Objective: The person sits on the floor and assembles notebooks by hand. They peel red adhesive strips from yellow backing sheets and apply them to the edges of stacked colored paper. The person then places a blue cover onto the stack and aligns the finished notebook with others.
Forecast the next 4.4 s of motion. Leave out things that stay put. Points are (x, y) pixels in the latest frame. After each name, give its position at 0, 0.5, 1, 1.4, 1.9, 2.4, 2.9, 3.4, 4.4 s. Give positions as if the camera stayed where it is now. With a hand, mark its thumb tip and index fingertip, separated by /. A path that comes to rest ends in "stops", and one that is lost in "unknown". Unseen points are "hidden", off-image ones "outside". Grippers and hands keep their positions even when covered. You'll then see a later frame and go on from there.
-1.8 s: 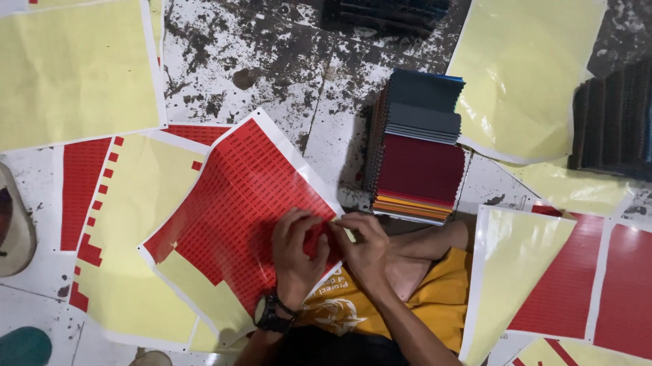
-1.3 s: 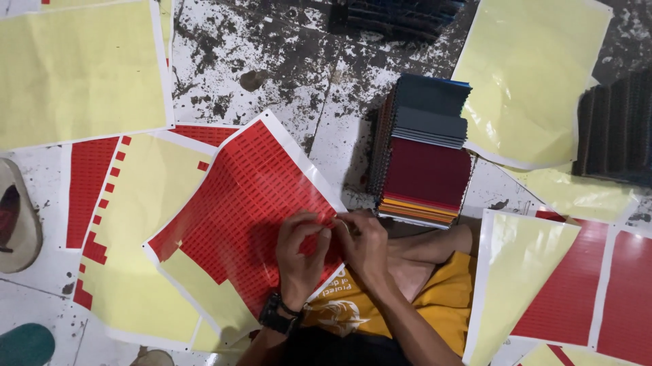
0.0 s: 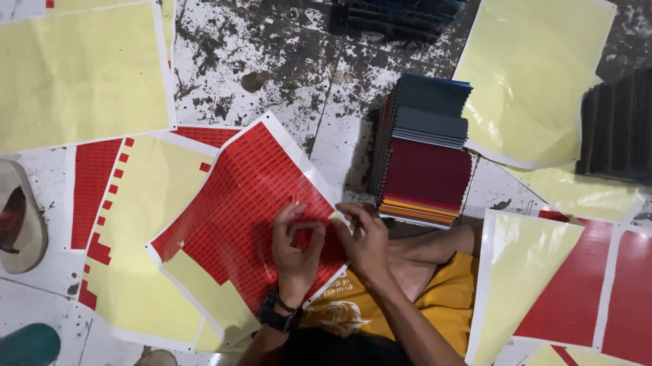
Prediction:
small red sticker: hidden hidden hidden hidden hidden hidden (412, 189) (427, 161) (410, 89)
left hand: (319, 227)/(298, 204) (321, 231)/(294, 205) (303, 219)/(278, 201) (263, 215)/(257, 194) (257, 215)/(258, 199) (267, 197)/(258, 184) (385, 182)/(402, 195) (418, 140)/(421, 158) (386, 93)/(402, 90)
right hand: (335, 219)/(337, 205) (333, 229)/(332, 221) (321, 215)/(327, 207) (307, 249)/(310, 247) (317, 211)/(323, 204) (297, 251)/(303, 251) (430, 201)/(421, 189) (436, 169)/(433, 175) (418, 94)/(417, 95)

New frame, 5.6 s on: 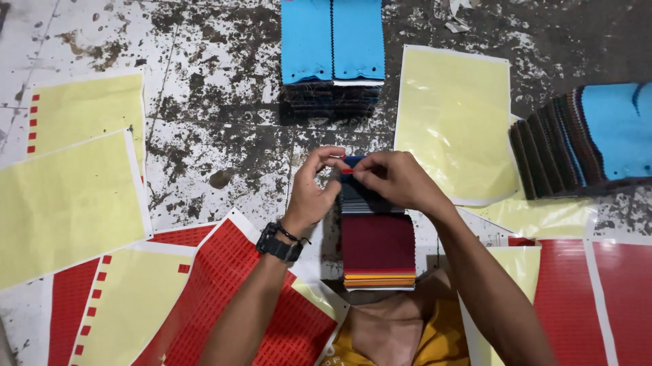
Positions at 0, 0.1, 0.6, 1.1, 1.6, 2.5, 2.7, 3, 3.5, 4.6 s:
small red sticker: hidden hidden hidden hidden hidden hidden hidden hidden (334, 173) (350, 169)
left hand: (332, 183)/(344, 149) (333, 185)/(345, 151) (327, 179)/(345, 167) (326, 179)/(340, 165) (330, 178)/(338, 155) (325, 173)/(340, 167) (330, 171)/(344, 169) (334, 171)/(342, 169) (319, 178)/(325, 153) (335, 176)/(346, 173)
right hand: (358, 178)/(355, 175) (358, 177)/(356, 175) (356, 168)/(358, 169) (368, 170)/(367, 161) (366, 179)/(359, 172) (360, 171)/(357, 170) (355, 174)/(355, 171) (370, 168)/(366, 157) (366, 195)/(364, 187) (353, 173)/(353, 170)

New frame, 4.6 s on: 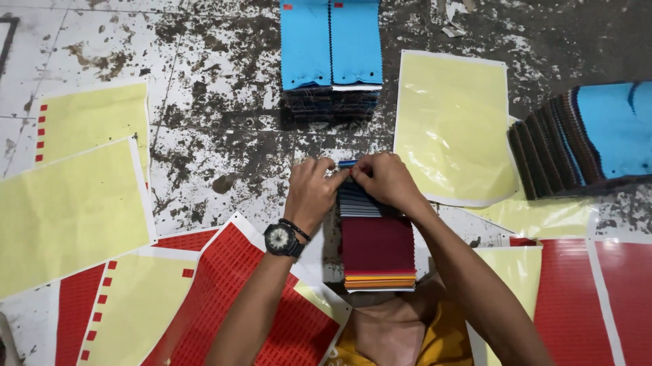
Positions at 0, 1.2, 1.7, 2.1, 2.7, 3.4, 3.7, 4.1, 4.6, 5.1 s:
small red sticker: hidden (328, 199) (349, 184) (348, 169) (351, 171) hidden hidden hidden hidden hidden
small red sticker: hidden (319, 211) hidden hidden hidden (341, 195) (344, 189) (350, 172) stops
left hand: (335, 177)/(346, 174) (335, 163)/(342, 148) (325, 142)/(328, 136) (322, 172)/(331, 174) (334, 177)/(343, 175) (337, 143)/(351, 139) (327, 141)/(337, 133) (320, 166)/(328, 163) (336, 173)/(344, 173) (333, 175)/(347, 171)
right hand: (353, 175)/(353, 172) (355, 189)/(350, 181) (356, 185)/(353, 185) (355, 172)/(358, 174) (368, 171)/(364, 158) (350, 195)/(344, 190) (351, 191)/(348, 189) (361, 177)/(358, 177) (356, 172)/(358, 173) (374, 169)/(370, 159)

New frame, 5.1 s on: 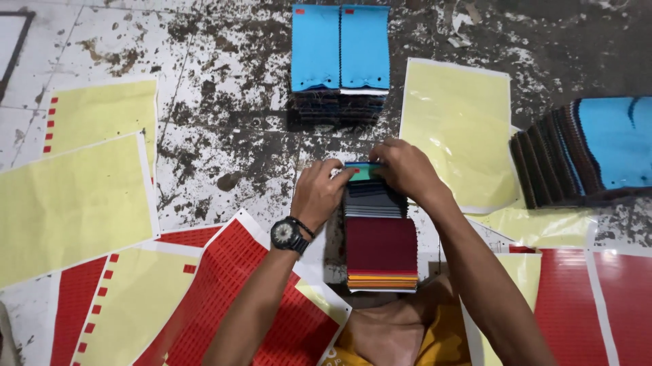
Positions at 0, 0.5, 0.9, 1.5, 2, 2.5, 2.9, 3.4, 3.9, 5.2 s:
multicolored swatch stack with blue cover: (380, 225) (380, 225) (379, 222) (379, 222) (379, 221) (379, 225) (379, 229) (372, 230) (376, 242) (384, 232)
left hand: (338, 175)/(352, 171) (339, 169)/(356, 164) (345, 176)/(361, 181) (351, 193)/(354, 164) (343, 175)/(360, 170) (356, 193)/(367, 184) (371, 227)/(388, 218) (375, 271)/(391, 225) (380, 275)/(395, 230) (380, 223)/(402, 210)
right hand: (378, 171)/(375, 161) (382, 192)/(383, 186) (381, 218)/(360, 174) (374, 184)/(353, 151) (377, 188)/(373, 173) (365, 278)/(369, 235) (407, 310)/(419, 299) (376, 293)/(381, 277) (380, 299)/(369, 285) (397, 263)/(392, 239)

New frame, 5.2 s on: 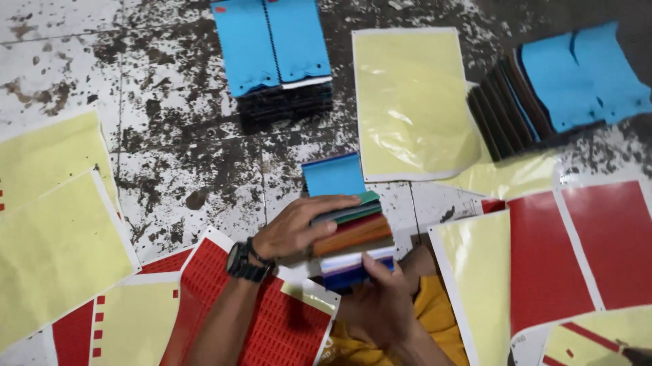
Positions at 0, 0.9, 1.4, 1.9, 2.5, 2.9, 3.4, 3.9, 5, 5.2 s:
multicolored swatch stack with blue cover: (348, 226) (342, 215) (344, 224) (348, 224) (347, 227) (353, 227) (304, 104) (267, 48) (263, 53) (255, 53)
left hand: (335, 224)/(359, 201) (306, 151)/(307, 150) (299, 184)/(299, 159) (296, 189)/(302, 162) (338, 219)/(288, 174) (343, 255)/(301, 210) (272, 166)/(267, 152) (249, 77)/(247, 90) (247, 74)/(228, 81) (235, 47)/(216, 43)
right hand: (363, 255)/(359, 230) (334, 179)/(339, 144) (336, 195)/(340, 157) (349, 190)/(345, 172) (343, 203)/(342, 180) (347, 205)/(343, 173) (328, 64)/(316, 50) (259, 6)/(267, 17) (257, 2)/(266, 17) outside

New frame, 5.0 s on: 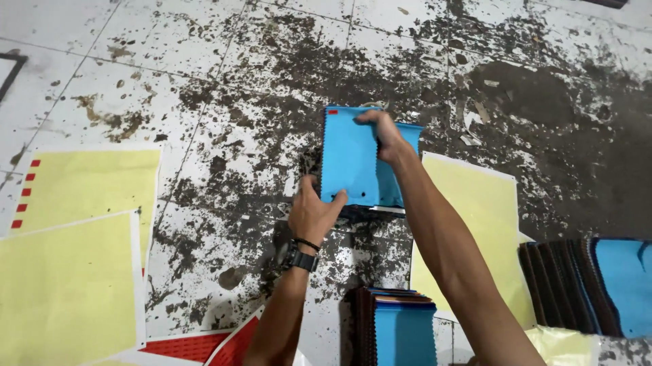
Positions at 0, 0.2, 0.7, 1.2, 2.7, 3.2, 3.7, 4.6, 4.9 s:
multicolored swatch stack with blue cover: (349, 158) (347, 161) (348, 161) (345, 176) (345, 176) (345, 176) (345, 176) hidden hidden
left hand: (343, 188)/(315, 180) (342, 163)/(317, 144) (335, 133)/(321, 126) (321, 178)/(295, 158) outside outside/(449, 327) outside outside outside
right hand: (359, 113)/(356, 121) (356, 106)/(365, 102) (373, 114)/(384, 105) (435, 228)/(438, 203) outside outside outside outside outside

